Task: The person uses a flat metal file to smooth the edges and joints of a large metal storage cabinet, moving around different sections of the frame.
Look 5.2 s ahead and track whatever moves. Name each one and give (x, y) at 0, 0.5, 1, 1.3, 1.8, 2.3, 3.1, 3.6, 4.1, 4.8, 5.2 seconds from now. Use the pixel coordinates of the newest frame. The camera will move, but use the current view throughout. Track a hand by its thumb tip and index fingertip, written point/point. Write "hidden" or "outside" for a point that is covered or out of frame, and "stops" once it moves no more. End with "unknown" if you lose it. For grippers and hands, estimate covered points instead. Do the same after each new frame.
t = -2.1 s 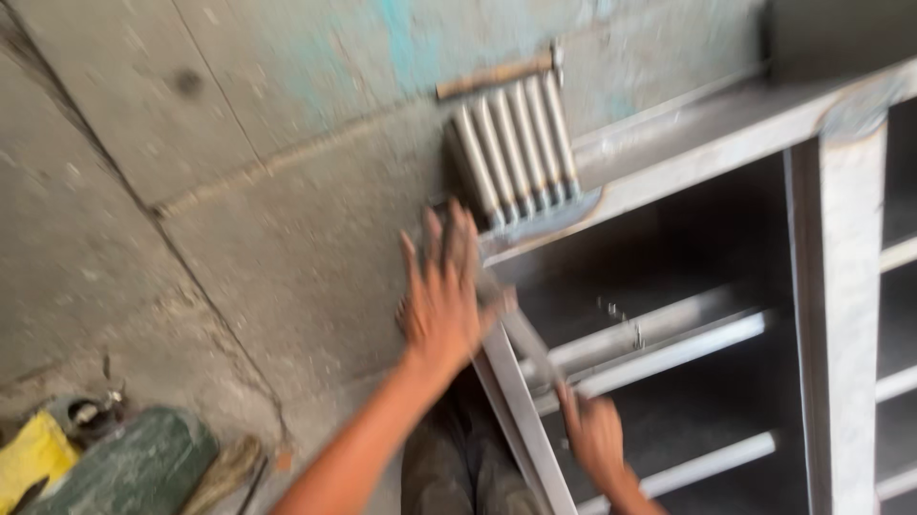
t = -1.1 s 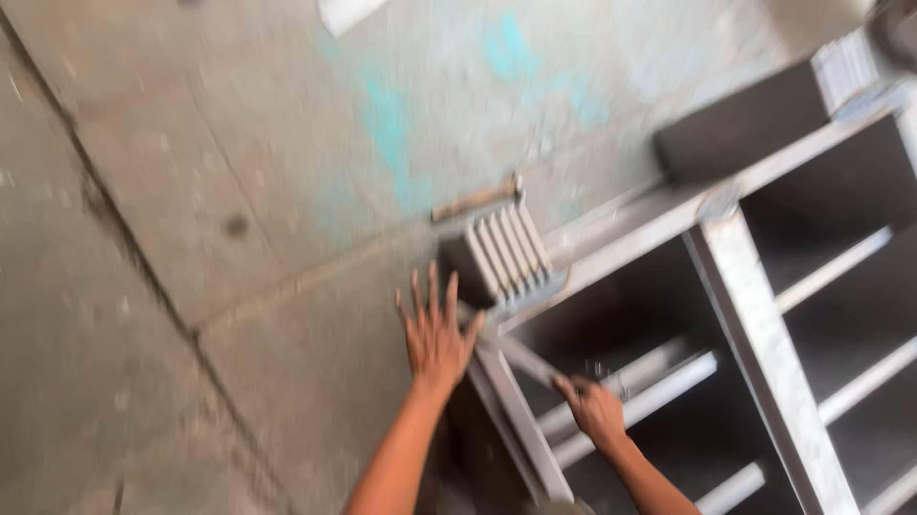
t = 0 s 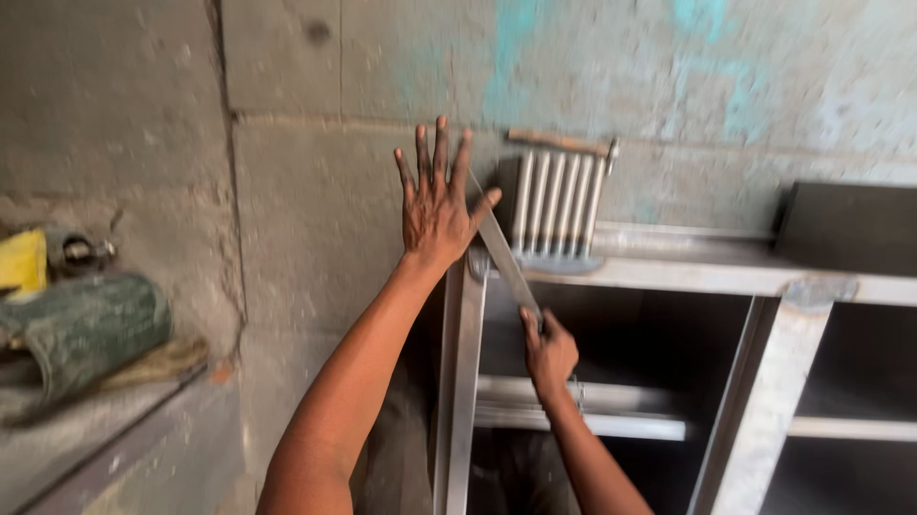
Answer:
flat metal file: (507, 263) (517, 281) (488, 381) (480, 292) (466, 274) (504, 355) (521, 321) (503, 291) (519, 311) (516, 320) (550, 395)
left hand: (494, 197)/(456, 138) (482, 221)/(439, 164) (494, 390)/(536, 418) (483, 287)/(502, 295) (460, 237)/(474, 239) (520, 343)/(536, 346) (530, 295)/(543, 306) (500, 305)/(525, 313) (547, 301)/(560, 318) (524, 312)/(542, 314) (562, 383)/(568, 389)
right hand: (529, 321)/(544, 326) (525, 354)/(541, 359) (487, 443)/(504, 412) (481, 312)/(488, 332) (460, 264)/(468, 280) (505, 399)/(517, 369) (529, 369)/(538, 347) (500, 348)/(509, 343) (539, 366)/(534, 378) (503, 306)/(494, 325) (562, 483)/(556, 406)

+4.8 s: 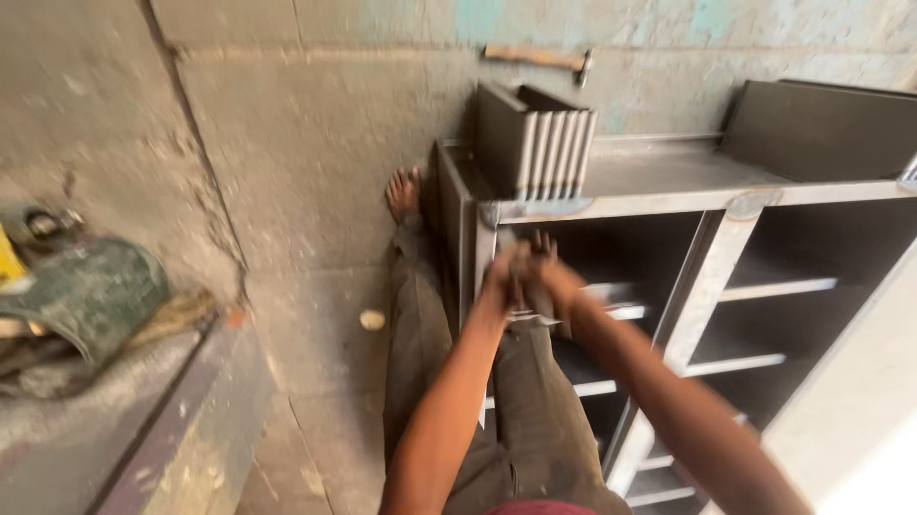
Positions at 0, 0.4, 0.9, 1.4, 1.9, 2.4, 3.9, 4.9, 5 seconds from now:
flat metal file: (526, 269) (557, 323) (557, 288) (513, 296) (687, 295) (813, 330) (590, 340) (726, 197) (693, 214)
left hand: (530, 260)/(545, 260) (563, 311)/(567, 314) (554, 260)/(558, 267) (522, 260)/(531, 265) (706, 366)/(707, 339) (690, 188)/(661, 160) (777, 173)/(809, 153) (779, 191)/(817, 170) (750, 203)/(782, 182)
right hand: (517, 262)/(509, 276) (574, 384)/(562, 331) (575, 324)/(564, 319) (509, 324)/(506, 318) (676, 444)/(692, 398) (777, 368)/(750, 370) (569, 323)/(545, 316) (662, 217)/(647, 224) (638, 229)/(625, 236)

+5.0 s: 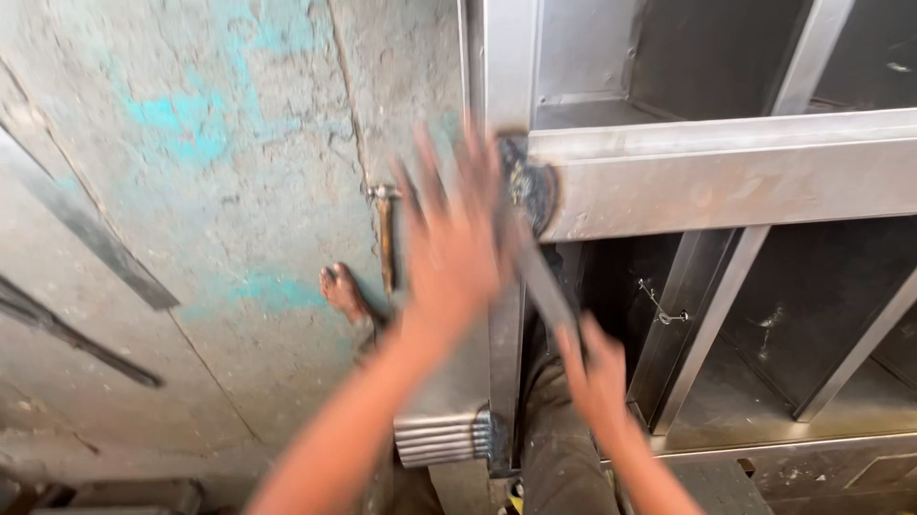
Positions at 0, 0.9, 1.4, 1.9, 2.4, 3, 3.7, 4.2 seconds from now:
flat metal file: (542, 283) (530, 276) (522, 161) outside (493, 321) (471, 260) (620, 402) (606, 395)
left hand: (525, 214)/(487, 133) (502, 201)/(461, 103) (498, 125)/(422, 31) (576, 470)/(606, 469) (522, 259)/(545, 308) (507, 225)/(520, 235) (655, 412)/(663, 388) (604, 313)/(627, 337)
right hand: (562, 328)/(574, 328) (560, 321)/(578, 310) (575, 290)/(590, 300) outside/(629, 508) (456, 354)/(500, 347) (454, 240)/(452, 248) outside (573, 383)/(586, 389)

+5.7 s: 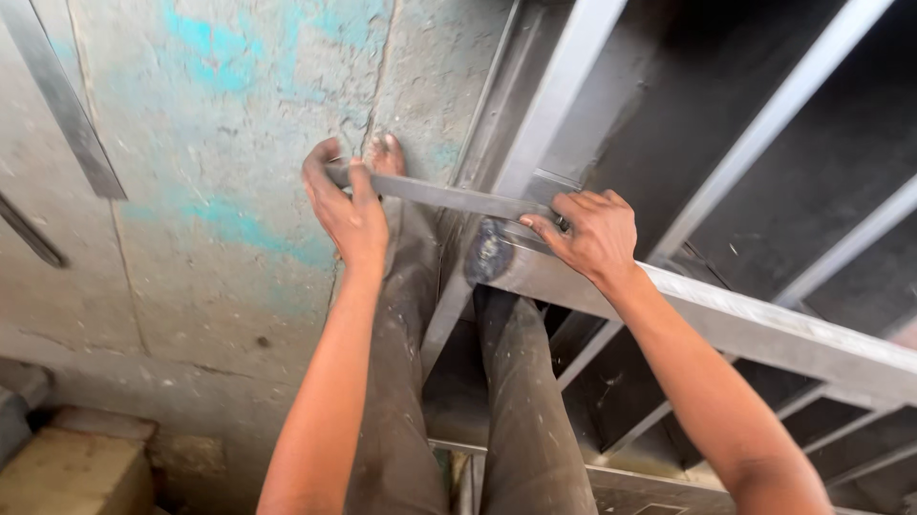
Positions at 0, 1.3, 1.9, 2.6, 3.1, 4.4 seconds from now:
flat metal file: (466, 202) (472, 226) (521, 229) (513, 336) (463, 296) (477, 290)
left hand: (366, 166)/(342, 150) (414, 228)/(345, 216) (467, 224)/(395, 195) (462, 363)/(484, 364) (267, 340)/(277, 334) (304, 380)/(301, 373)
right hand: (531, 225)/(571, 224) (560, 232)/(600, 221) (582, 232)/(623, 227) (487, 405)/(524, 348) (440, 325)/(484, 265) (450, 314)/(495, 261)

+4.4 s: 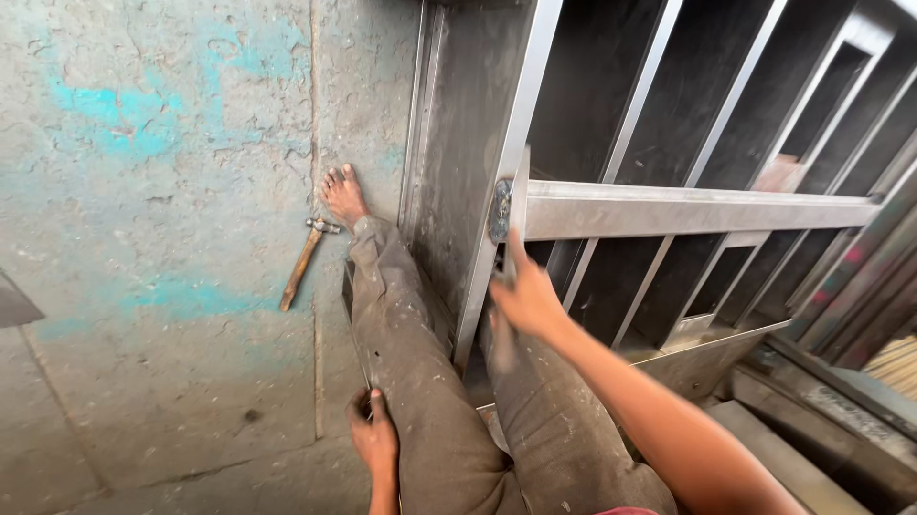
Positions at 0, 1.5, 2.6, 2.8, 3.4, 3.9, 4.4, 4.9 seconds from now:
flat metal file: (514, 240) (572, 277) (551, 264) (546, 267) (552, 285) (712, 318) outside outside
left hand: (374, 394)/(361, 395) (547, 220)/(545, 243) (557, 240)/(551, 260) (549, 239)/(545, 261) (565, 248)/(563, 263) (541, 247)/(540, 242) (291, 168)/(271, 198) outside
right hand: (500, 269)/(520, 213) (579, 324)/(569, 297) (540, 297)/(545, 251) (538, 305)/(546, 275) (531, 318)/(538, 281) (720, 365)/(724, 337) outside outside

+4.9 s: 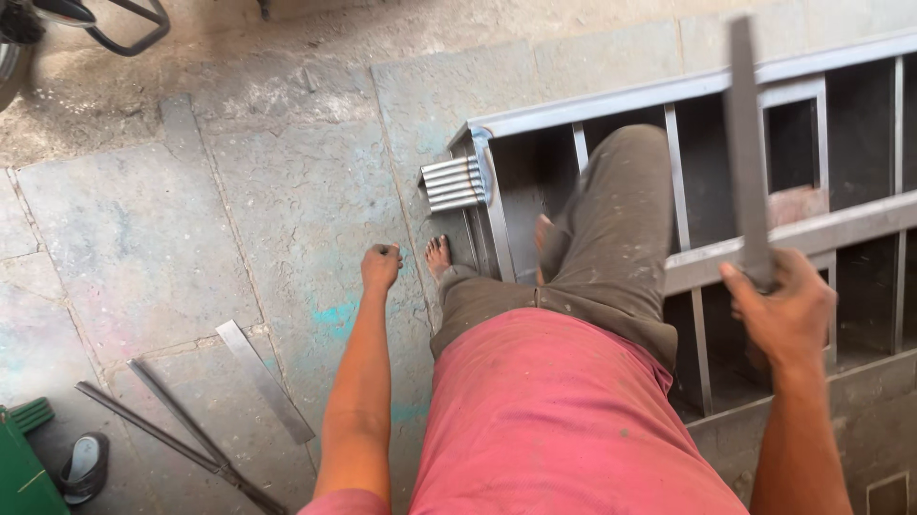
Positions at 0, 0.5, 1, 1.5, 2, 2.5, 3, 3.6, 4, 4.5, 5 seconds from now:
flat metal file: (749, 179) (550, 139) (480, 108) (484, 129) (485, 145) (505, 157) (498, 147) (500, 121) (561, 167) (491, 107) (478, 114)
left hand: (395, 244)/(395, 253) (396, 257)/(392, 262) (465, 74)/(437, 56) (462, 91)/(436, 76) (462, 108)/(436, 90) (488, 106)/(467, 83) (471, 104)/(453, 79) (464, 64)/(429, 48) (531, 164)/(544, 182) (490, 94)/(500, 100) (480, 110)/(486, 109)
right hand: (728, 266)/(749, 257) (587, 175)/(598, 199) (513, 158)/(522, 168) (517, 180)/(529, 185) (520, 184)/(534, 191) (527, 188)/(538, 188) (524, 194)/(531, 195) (525, 167)/(536, 170) (572, 180)/(575, 178) (484, 109)/(498, 121) (467, 111)/(475, 112)

